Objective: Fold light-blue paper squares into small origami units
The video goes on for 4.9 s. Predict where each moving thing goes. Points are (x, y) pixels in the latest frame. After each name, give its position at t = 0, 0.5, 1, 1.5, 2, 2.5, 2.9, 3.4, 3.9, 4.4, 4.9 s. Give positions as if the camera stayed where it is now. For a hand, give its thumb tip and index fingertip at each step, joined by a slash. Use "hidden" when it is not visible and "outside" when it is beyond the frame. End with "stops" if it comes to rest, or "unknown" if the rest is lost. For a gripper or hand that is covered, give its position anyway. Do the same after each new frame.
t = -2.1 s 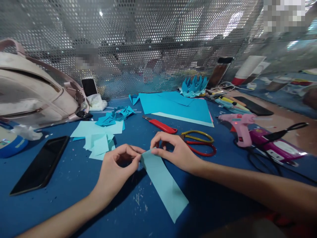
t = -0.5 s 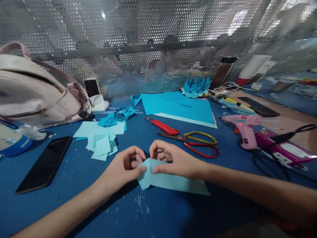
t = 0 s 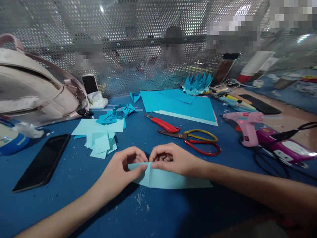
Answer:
light-blue paper strip: (172, 180) (172, 183) (172, 183) (170, 184) (166, 177) (168, 177) (169, 174) (168, 173) (167, 172) stops
small light-blue paper square: hidden hidden hidden hidden hidden hidden (135, 162) (134, 159) (133, 156) (134, 155) (134, 150)
left hand: (148, 164)/(147, 165) (151, 166)/(150, 168) (151, 167)/(150, 168) (151, 167)/(149, 171) (150, 167)/(145, 170) (146, 164)/(142, 168) (143, 160)/(136, 166) (144, 160)/(138, 163) (141, 155)/(135, 161) (141, 158)/(132, 163) (141, 158)/(137, 162)
right hand: (149, 168)/(152, 167) (151, 169)/(154, 171) (151, 170)/(154, 172) (153, 169)/(155, 172) (150, 166)/(153, 166) (148, 167)/(156, 165) (149, 161)/(159, 161) (149, 160)/(158, 159) (147, 162)/(163, 164) (149, 160)/(164, 162) (149, 158)/(161, 161)

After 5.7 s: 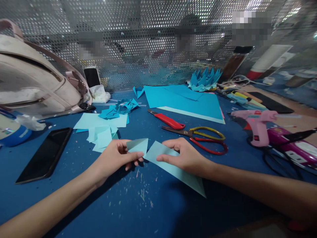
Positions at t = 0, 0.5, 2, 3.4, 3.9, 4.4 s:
light-blue paper strip: (174, 169) (175, 170) (176, 192) (164, 179) stops
left hand: (147, 152)/(142, 158) (145, 152)/(142, 155) (138, 168)/(145, 168) (137, 177)/(145, 165) stops
right hand: (154, 158)/(159, 160) (154, 157)/(158, 159) (161, 174)/(150, 173) (165, 169)/(150, 172) (165, 168)/(151, 175) (165, 167)/(152, 171)

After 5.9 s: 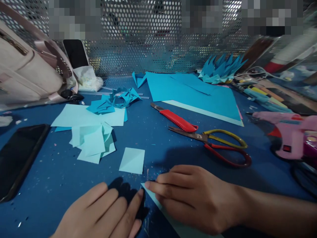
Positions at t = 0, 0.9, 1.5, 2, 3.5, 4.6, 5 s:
light-blue paper strip: (179, 226) (179, 227) (181, 228) (184, 231) outside outside outside
left hand: (133, 205)/(141, 193) (138, 206)/(144, 190) (138, 204)/(144, 189) (138, 203)/(141, 187) (145, 232)/(154, 203) (152, 195)/(148, 189) (150, 192)/(152, 197)
right hand: (166, 206)/(163, 201) (166, 206)/(162, 200) (167, 206)/(161, 200) (167, 208)/(161, 200) (190, 204)/(169, 187) (165, 197)/(168, 194) (170, 191)/(169, 189)

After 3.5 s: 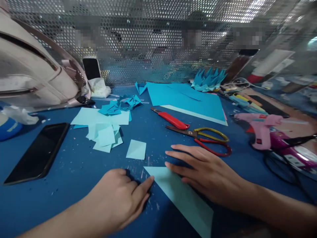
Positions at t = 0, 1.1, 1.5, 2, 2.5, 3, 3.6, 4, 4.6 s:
light-blue paper strip: (185, 198) (176, 208) (173, 206) (174, 203) (172, 202) (174, 207) (174, 207) (171, 211) (159, 196)
left hand: (148, 193)/(155, 178) (153, 171)/(150, 167) (152, 170)/(153, 174) (150, 174)/(155, 175) (139, 175)/(158, 170) (158, 206)/(165, 200) (154, 218)/(164, 203) (160, 208)/(160, 182) (152, 159)/(160, 150)
right hand: (180, 176)/(166, 166) (163, 171)/(165, 169) (167, 169)/(166, 169) (171, 173)/(172, 172) (169, 180)/(163, 174) (162, 189)/(153, 176) (180, 173)/(170, 168) (167, 188)/(161, 169) (163, 169)/(160, 152)

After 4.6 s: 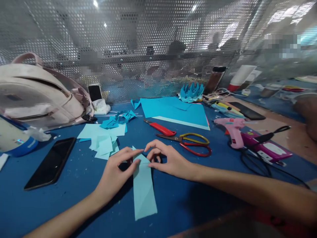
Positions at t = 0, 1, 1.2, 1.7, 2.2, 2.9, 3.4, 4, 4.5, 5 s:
light-blue paper strip: (144, 186) (153, 192) (148, 185) (142, 174) (143, 174) (144, 179) stops
left hand: (139, 158)/(145, 151) (140, 167)/(145, 148) (138, 164)/(143, 162) (140, 165)/(141, 159) (137, 162)/(139, 163) (138, 163)/(140, 159) (137, 162)/(140, 161) (138, 164)/(142, 164) (139, 164)/(141, 160) (139, 163)/(140, 163)
right hand: (148, 166)/(145, 152) (147, 162)/(153, 168) (147, 156)/(159, 166) (147, 162)/(153, 154) (148, 163)/(144, 156) (149, 162)/(144, 159) stops

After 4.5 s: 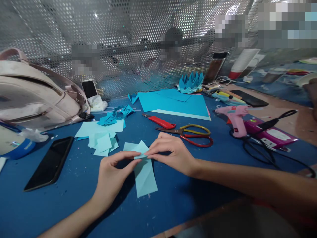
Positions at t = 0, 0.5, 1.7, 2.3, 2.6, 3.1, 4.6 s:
light-blue paper strip: (145, 172) (145, 172) (151, 175) (148, 175) (150, 181) (140, 170) (160, 173)
left hand: (138, 159)/(140, 155) (138, 158)/(139, 158) (139, 162)/(140, 168) (139, 161)/(140, 163) (141, 162)/(143, 166) (132, 155)/(132, 161) (147, 169)/(145, 156)
right hand: (148, 156)/(145, 156) (148, 154)/(146, 154) (150, 156)/(150, 159) (148, 156)/(149, 156) (146, 160)/(145, 161) (153, 140)/(154, 142) (147, 162)/(147, 161)

